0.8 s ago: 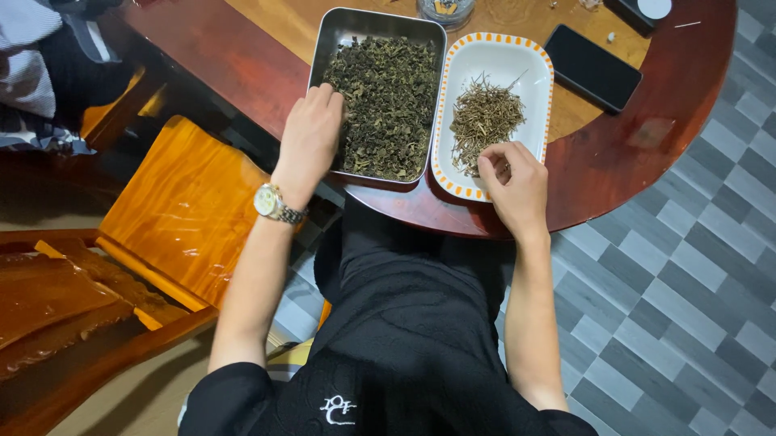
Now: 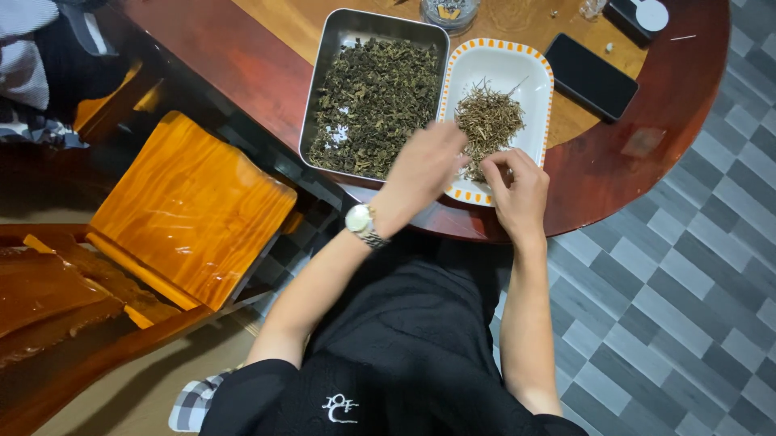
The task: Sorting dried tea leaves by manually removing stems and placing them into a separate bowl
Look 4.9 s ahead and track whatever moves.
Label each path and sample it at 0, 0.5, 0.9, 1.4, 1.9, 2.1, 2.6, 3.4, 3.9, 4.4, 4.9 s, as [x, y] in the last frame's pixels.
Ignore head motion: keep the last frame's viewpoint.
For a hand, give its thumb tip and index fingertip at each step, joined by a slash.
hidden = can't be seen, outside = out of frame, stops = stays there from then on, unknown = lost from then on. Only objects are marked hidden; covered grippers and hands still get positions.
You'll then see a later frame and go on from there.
dried green tea leaves: [373, 104] [384, 105] [384, 108] [387, 108] [388, 109] [388, 109] [387, 108] stops
left hand: [466, 153]/[460, 141] [411, 129]/[390, 75] [379, 111]/[387, 97] [359, 105]/[379, 85] [369, 110]/[384, 70] [369, 106]/[382, 70] [370, 142]/[369, 136] [360, 137]/[369, 131] [366, 133]/[365, 127] [366, 136]/[364, 130] [374, 138]/[374, 132]

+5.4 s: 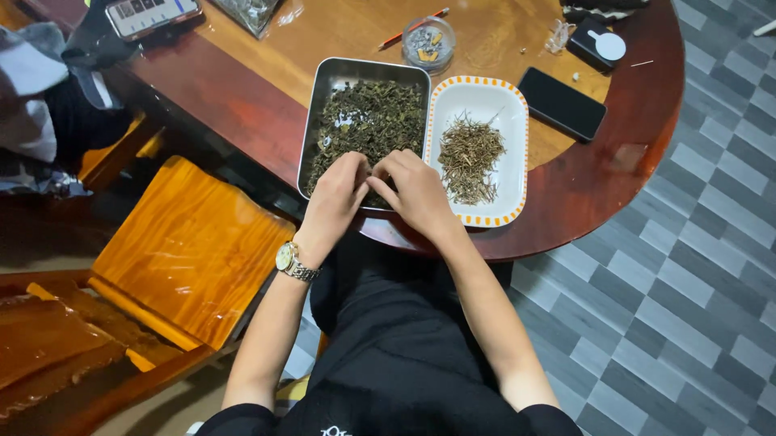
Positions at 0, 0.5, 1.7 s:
left hand: [368, 186]/[366, 172] [366, 196]/[346, 171] [360, 126]/[363, 126]
right hand: [370, 180]/[377, 179] [458, 174]/[459, 171] [404, 178]/[407, 175]

